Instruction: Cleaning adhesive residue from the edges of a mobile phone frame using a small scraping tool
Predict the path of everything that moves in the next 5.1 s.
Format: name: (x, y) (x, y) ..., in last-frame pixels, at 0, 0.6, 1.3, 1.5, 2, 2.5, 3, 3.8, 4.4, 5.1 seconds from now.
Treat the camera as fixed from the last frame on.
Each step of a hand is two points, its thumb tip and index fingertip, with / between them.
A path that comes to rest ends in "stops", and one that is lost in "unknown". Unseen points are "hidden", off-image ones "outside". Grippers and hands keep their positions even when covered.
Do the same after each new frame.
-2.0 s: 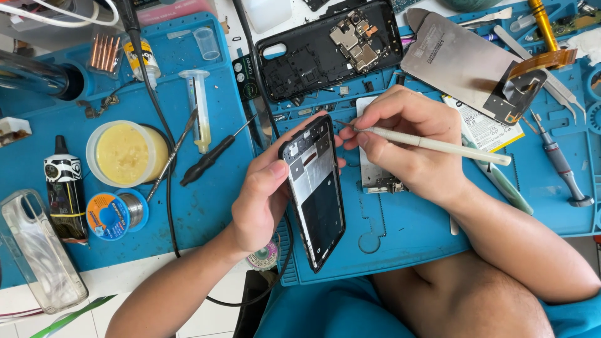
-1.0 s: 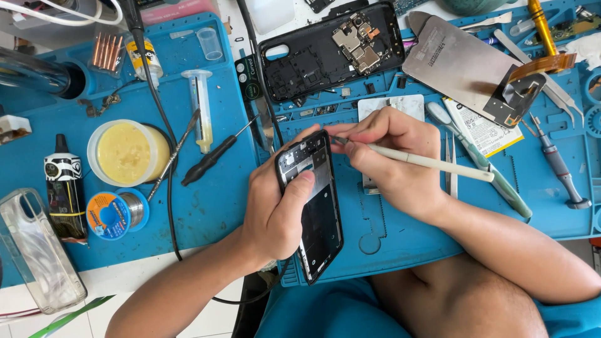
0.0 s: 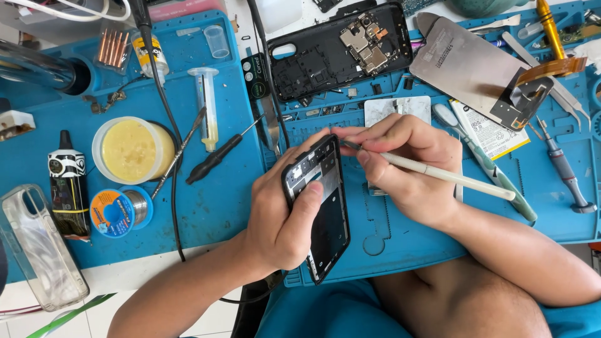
black and silver phone frame: (321, 207) (330, 214) (333, 214) stops
white-handled scraping knife: (427, 170) (430, 199) (431, 199) (431, 198) (441, 197) (440, 196) (437, 213) (461, 175) (433, 168) (408, 144)
left hand: (315, 182)/(323, 131) (322, 204)/(325, 149) (323, 203)/(328, 148) (320, 198)/(324, 145) (322, 202)/(328, 148) (323, 201)/(329, 147) (322, 208)/(328, 152) (324, 199)/(330, 144) stops
right hand: (364, 157)/(372, 154) (363, 164)/(377, 177) (363, 167)/(379, 178) (363, 172)/(379, 179) (371, 175)/(383, 177) (371, 174)/(380, 174) (371, 174)/(385, 188) (398, 147)/(406, 142) (391, 179)/(360, 146) (360, 157)/(352, 147)

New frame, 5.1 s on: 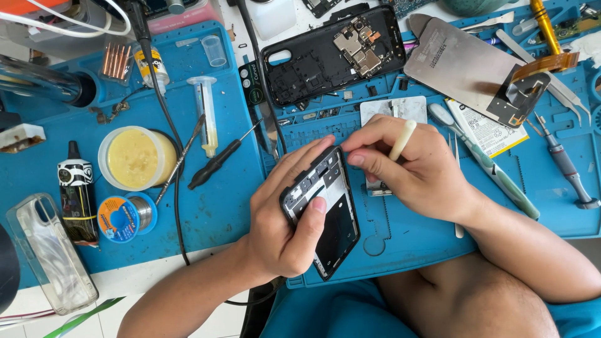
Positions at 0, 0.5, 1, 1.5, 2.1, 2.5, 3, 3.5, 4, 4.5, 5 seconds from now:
black and silver phone frame: (329, 212) (330, 212) (332, 212) (335, 214) (336, 212) (334, 212) (334, 211) (336, 212) (333, 212) (331, 211) (309, 188)
white-handled scraping knife: (400, 144) (397, 172) (367, 212) (406, 171) (363, 179) (421, 137) (368, 192) (419, 143) (366, 184) (448, 105) (434, 122)
left hand: (319, 200)/(325, 146) (321, 199)/(325, 145) (323, 209)/(329, 151) (326, 206)/(329, 151) (325, 205)/(326, 150) (325, 202)/(326, 148) (323, 198)/(322, 147) (326, 199)/(327, 148) (323, 198)/(324, 148) (324, 195)/(322, 141) (297, 180)/(298, 123)
right hand: (354, 157)/(346, 148) (341, 172)/(347, 158) (354, 167)/(358, 167) (354, 162)/(370, 171) (356, 160)/(361, 165) (387, 123)/(406, 166) (349, 160)/(354, 161) (375, 125)/(416, 156) (350, 163)/(347, 161) (416, 89)/(417, 143) (442, 80)/(405, 124)

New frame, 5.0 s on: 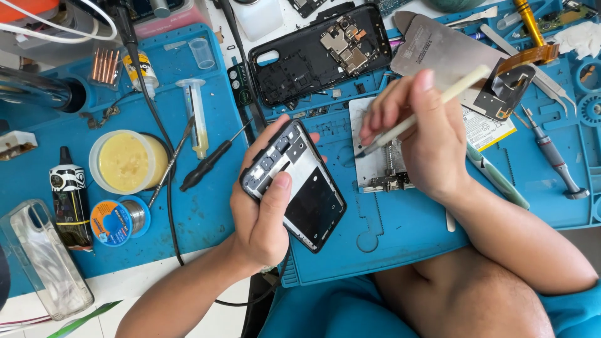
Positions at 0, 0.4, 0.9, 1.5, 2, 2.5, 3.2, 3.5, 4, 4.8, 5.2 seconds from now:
black and silver phone frame: (297, 186) (290, 180) (292, 175) (294, 171) (298, 176) (298, 172) (298, 165) (295, 164) (291, 171) (308, 161) (313, 157)
white-handled scraping knife: (418, 116) (392, 109) (364, 147) (360, 156) (358, 159) (356, 163) (360, 157) (356, 161) (358, 171) (372, 142) (379, 132)
left hand: (283, 178)/(285, 122) (276, 160)/(284, 114) (262, 149)/(283, 132) (287, 147)/(234, 106) (305, 159)/(254, 128) (309, 172)/(256, 137) (308, 164)/(255, 127) (306, 162)/(253, 130) (303, 171)/(247, 136) (296, 157)/(254, 113) (287, 165)/(247, 112)
right hand: (423, 75)/(391, 120) (369, 111)/(358, 123) (328, 169)/(334, 155) (324, 178)/(329, 163) (324, 189)/(331, 172) (323, 196)/(330, 179) (327, 175)/(332, 175) (325, 181)/(330, 180) (326, 201)/(321, 184) (336, 158)/(336, 146) (343, 132)/(338, 131)

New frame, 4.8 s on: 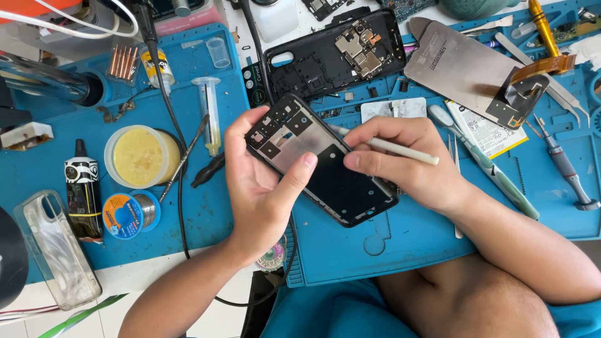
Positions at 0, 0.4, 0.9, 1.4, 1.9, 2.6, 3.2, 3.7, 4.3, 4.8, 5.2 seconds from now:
black and silver phone frame: (321, 161) (326, 158) (323, 169) (281, 167) (279, 164) (271, 157) (309, 155) (356, 176) (344, 182) (338, 194) (340, 205)
white-handled scraping knife: (385, 146) (392, 135) (402, 141) (372, 132) (351, 122) (350, 145) (398, 91) (419, 84) (404, 92) (380, 115) (371, 127)
left hand: (311, 157)/(271, 112) (302, 165)/(264, 111) (284, 171)/(258, 105) (252, 145)/(248, 110) (269, 140)/(244, 108) (251, 137)/(224, 105) (235, 165)/(221, 143) (331, 186)/(319, 207) (309, 171)/(330, 146) (322, 166)/(330, 158) (333, 166)/(324, 170)
right hand: (348, 160)/(348, 148) (356, 135)/(350, 133) (360, 140)/(346, 138) (350, 147)/(337, 109) (360, 143)/(344, 120) (355, 153)/(339, 140) (387, 100)/(385, 84) (397, 95)/(397, 78) (388, 100)/(385, 107) (370, 125)/(363, 126) (359, 138)/(355, 142)

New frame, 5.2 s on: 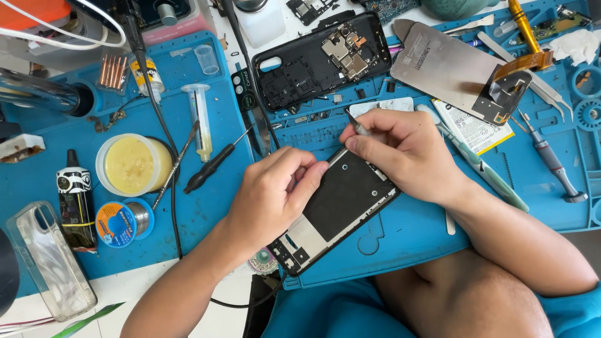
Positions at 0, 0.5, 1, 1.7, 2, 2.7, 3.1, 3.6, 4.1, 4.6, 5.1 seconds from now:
black and silver phone frame: (332, 207) (344, 212) (352, 196) (350, 181) (348, 192) (349, 197) (347, 199) stops
white-handled scraping knife: (360, 129) (355, 128) (377, 96) (336, 141) (328, 150) (325, 153) (354, 156) (393, 161) (433, 166) (429, 170) (429, 163)
left hand: (323, 168)/(315, 172) (330, 177)/(336, 169) (320, 170)/(320, 178) (319, 167)/(316, 119) (310, 156)/(321, 127) (311, 158)/(324, 133) (310, 157)/(323, 133) (310, 157)/(323, 135) (308, 157)/(321, 135) stops
right hand: (348, 140)/(344, 144) (345, 138)/(337, 142) (374, 101)/(361, 106) (348, 145)/(341, 137) (338, 150)/(328, 141) (336, 153)/(326, 145) (333, 160)/(320, 150) (333, 165)/(321, 159) (333, 168)/(328, 170) (328, 176)/(321, 173) (329, 184)/(334, 188)

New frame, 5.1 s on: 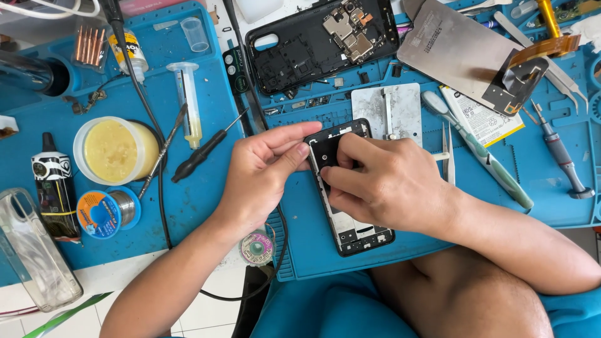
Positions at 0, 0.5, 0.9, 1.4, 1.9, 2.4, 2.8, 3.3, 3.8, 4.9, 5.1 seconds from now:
black and silver phone frame: (346, 190) (337, 164) (322, 157) (324, 157) (325, 160) (324, 161) (326, 163) (326, 165) (318, 148) stops
white-handled scraping knife: (439, 156) (440, 150) (307, 154) (422, 165) (423, 168) (419, 170) (422, 169) (423, 166) (422, 155) (420, 159) (417, 165)
left hand: (309, 146)/(320, 125) (295, 130)/(303, 104) (286, 127)/(287, 90) (288, 126)/(289, 91) (290, 128)/(292, 95) (289, 129)/(291, 95) (290, 131)/(294, 98) (290, 131)/(295, 100) (278, 121)/(276, 88) stops
right hand: (331, 175)/(337, 180) (332, 156)/(318, 151) (326, 162)/(312, 148) (321, 162)/(307, 152) (320, 164)/(306, 153) (316, 167)/(301, 154) (315, 172)/(303, 163) (319, 182)/(308, 173) (315, 171)/(301, 163) (313, 176)/(302, 168) (310, 171)/(299, 159)

